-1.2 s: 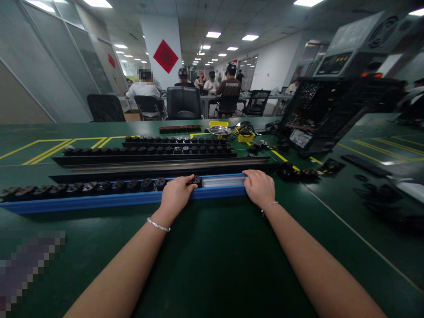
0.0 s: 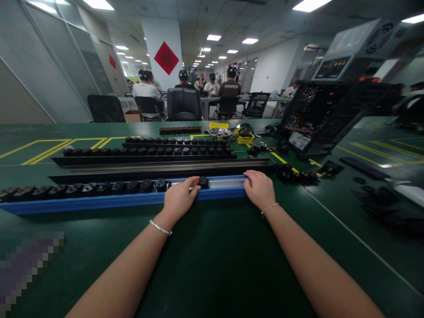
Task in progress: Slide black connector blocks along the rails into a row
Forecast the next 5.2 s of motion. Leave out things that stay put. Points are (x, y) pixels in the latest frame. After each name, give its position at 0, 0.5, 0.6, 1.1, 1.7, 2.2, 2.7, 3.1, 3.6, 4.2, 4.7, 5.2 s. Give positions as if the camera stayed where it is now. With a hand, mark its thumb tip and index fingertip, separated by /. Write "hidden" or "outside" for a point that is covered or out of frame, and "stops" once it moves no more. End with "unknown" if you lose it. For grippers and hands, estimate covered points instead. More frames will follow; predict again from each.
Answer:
black connector block: (203, 182) (205, 181) (206, 182) (207, 182) (215, 182) (223, 182) (226, 182) (228, 181) (231, 181) (236, 180) stops
left hand: (198, 186)/(198, 178) (200, 188)/(201, 178) (201, 189)/(201, 177) (203, 191)/(202, 177) (204, 194)/(204, 180) stops
right hand: (247, 179)/(242, 175) (219, 193)/(211, 185) (219, 195)/(210, 186) (223, 194)/(212, 187) (226, 193)/(219, 186) (228, 186)/(227, 187) (223, 182)/(225, 179) (225, 182)/(227, 178) (228, 182)/(229, 180) (233, 182)/(235, 180) stops

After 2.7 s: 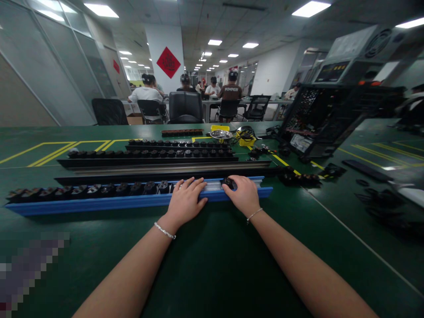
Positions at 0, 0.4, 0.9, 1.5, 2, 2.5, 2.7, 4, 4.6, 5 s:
black connector block: (228, 184) (230, 184) (233, 183) (238, 182) (239, 182) (241, 182) (242, 182) (247, 181) (250, 181) (252, 181)
right hand: (224, 184)/(227, 181) (227, 184)/(229, 181) (229, 184)/(231, 182) (235, 184)/(237, 182) (236, 183)/(236, 179) (238, 182)/(238, 180) (239, 183)/(238, 180) (244, 182)/(244, 179) (246, 183)/(246, 179) (248, 182)/(248, 178)

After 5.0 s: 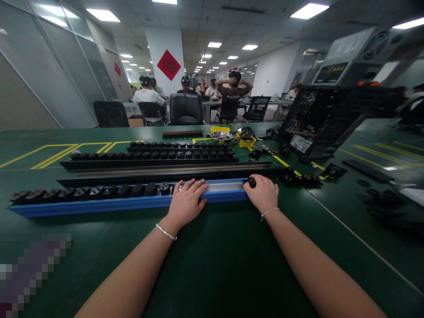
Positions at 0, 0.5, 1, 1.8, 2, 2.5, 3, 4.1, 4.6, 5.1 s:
black connector block: (252, 182) (255, 181) (257, 181) (262, 181) (262, 181) (265, 180) (270, 180) (336, 193) (333, 193) (328, 193)
right hand: (249, 183)/(248, 179) (251, 183)/(251, 179) (254, 182)/(255, 175) (257, 182)/(260, 176) (257, 182)/(261, 176) (260, 182)/(261, 176) (265, 182)/(266, 176) (329, 192)/(331, 190) (309, 177)/(314, 170) (244, 183)/(239, 177)

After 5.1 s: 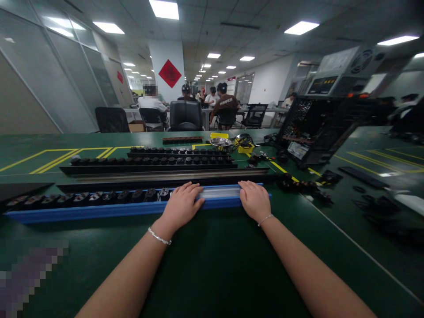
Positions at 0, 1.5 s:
black connector block: (164, 194) (185, 191)
left hand: (201, 197)/(202, 187) (184, 193)/(186, 186)

